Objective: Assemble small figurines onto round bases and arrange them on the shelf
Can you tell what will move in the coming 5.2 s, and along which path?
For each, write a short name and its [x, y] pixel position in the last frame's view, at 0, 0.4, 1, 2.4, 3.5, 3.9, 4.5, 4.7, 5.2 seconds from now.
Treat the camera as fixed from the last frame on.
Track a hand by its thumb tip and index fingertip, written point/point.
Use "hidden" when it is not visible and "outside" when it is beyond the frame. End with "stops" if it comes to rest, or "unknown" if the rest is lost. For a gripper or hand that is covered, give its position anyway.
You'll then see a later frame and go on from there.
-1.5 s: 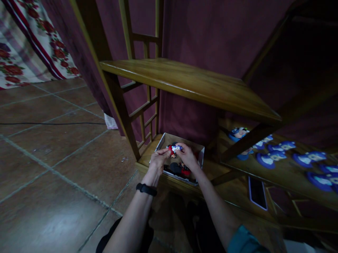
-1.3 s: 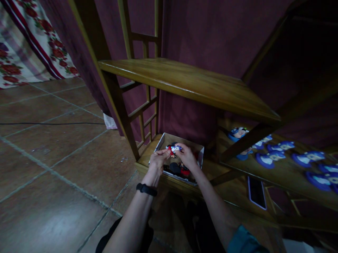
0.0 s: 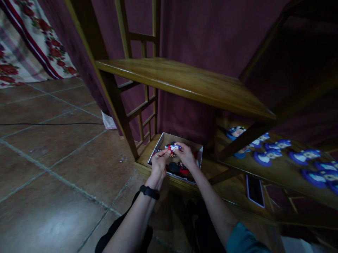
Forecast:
purple-white figurine on red round base: [173, 148] [173, 147] [171, 149] [168, 146] [164, 146] [165, 148] [169, 145] stops
left hand: [172, 151]/[170, 149] [169, 148]/[169, 148] [168, 150]/[165, 151] [170, 151]/[166, 147] [167, 149]/[163, 145] [167, 150]/[166, 145] [172, 151]/[171, 146] [173, 150]/[172, 146] [174, 150]/[173, 148]
right hand: [174, 150]/[174, 145] [174, 149]/[173, 143] [171, 152]/[170, 146] [171, 152]/[169, 147] [171, 150]/[169, 144] [168, 155]/[167, 145] [169, 152]/[172, 145] stops

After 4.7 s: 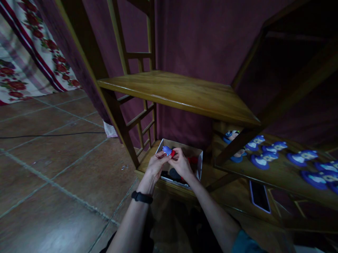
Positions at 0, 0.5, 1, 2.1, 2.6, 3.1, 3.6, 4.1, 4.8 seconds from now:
purple-white figurine on red round base: [168, 151] [169, 152] [168, 154] [170, 148] [174, 150] [174, 151] [176, 151] stops
left hand: [172, 157]/[171, 153] [173, 156]/[172, 154] [173, 157]/[172, 154] [166, 153]/[168, 150] [168, 154]/[170, 149] [169, 155]/[170, 150] [170, 154]/[172, 151] [171, 154]/[175, 150] [174, 154]/[174, 145]
right hand: [169, 159]/[172, 151] [169, 159]/[172, 152] [169, 161]/[171, 155] [173, 156]/[170, 149] [173, 158]/[171, 149] [172, 159]/[171, 150] [174, 159]/[173, 149] [175, 159]/[175, 150] [177, 158]/[177, 148]

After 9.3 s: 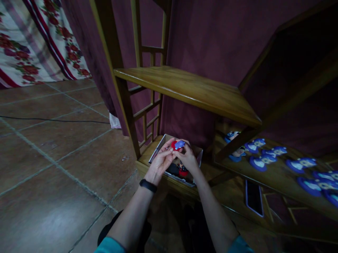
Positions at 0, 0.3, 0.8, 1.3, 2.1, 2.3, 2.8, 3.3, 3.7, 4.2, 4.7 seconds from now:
purple-white figurine on red round base: [178, 145] [178, 148] [177, 148] [174, 146] [173, 147] stops
left hand: [173, 149]/[174, 139] [172, 148]/[173, 141] [171, 147]/[174, 143] [169, 144]/[176, 145] [170, 147]/[176, 146] [171, 147]/[176, 147] [170, 148]/[177, 149] [169, 149]/[174, 150] [170, 149]/[175, 151] [168, 148]/[173, 148] [169, 149]/[175, 146]
right hand: [175, 152]/[177, 142] [174, 154]/[175, 143] [173, 154]/[175, 143] [174, 153]/[175, 142] [175, 153]/[175, 144] [175, 154]/[174, 145] [173, 155]/[175, 148] [174, 155]/[174, 151] [174, 155]/[175, 153] [173, 154]/[172, 147] [173, 155]/[174, 146]

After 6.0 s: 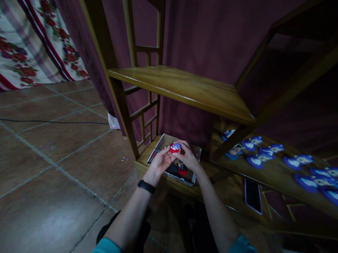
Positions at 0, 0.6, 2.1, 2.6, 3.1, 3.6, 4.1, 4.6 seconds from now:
purple-white figurine on red round base: [175, 148] [176, 148] [176, 145] [177, 145] [174, 146] [170, 147] [169, 153] [177, 159]
left hand: [171, 148]/[175, 145] [171, 149]/[174, 143] [170, 147]/[173, 140] [172, 148]/[173, 140] [169, 145]/[175, 144] [166, 144]/[172, 146] [165, 146]/[172, 150] [171, 155]/[178, 151]
right hand: [176, 154]/[174, 144] [175, 155]/[174, 144] [177, 152]/[177, 142] [175, 152]/[176, 142] [173, 152]/[175, 142] [170, 155]/[171, 144] [169, 161]/[170, 148] [172, 170]/[177, 154]

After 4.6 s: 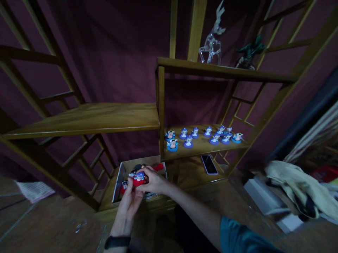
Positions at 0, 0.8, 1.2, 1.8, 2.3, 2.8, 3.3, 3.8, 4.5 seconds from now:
purple-white figurine on red round base: [140, 179] [145, 184] [166, 186] [151, 188] [144, 183] [142, 182] [142, 185] [151, 197] [197, 129]
purple-white figurine on purple round base: [194, 132] [194, 132] [194, 132] [194, 132] [194, 132] [202, 140] stops
left hand: [133, 179]/[139, 171] [141, 189]/[139, 175] [146, 192]/[153, 182] [145, 191]/[148, 182] [139, 187]/[141, 179] [138, 186]/[139, 179] [137, 189]/[140, 180] [148, 197]/[151, 183] [146, 181]/[151, 174]
right hand: [137, 191]/[136, 174] [144, 193]/[141, 185] [165, 196]/[161, 188] [173, 179]/[167, 172] [195, 132]/[190, 130] [204, 140]/[199, 139] [199, 144]/[193, 142] [154, 202]/[144, 192] [199, 129]/[196, 125]

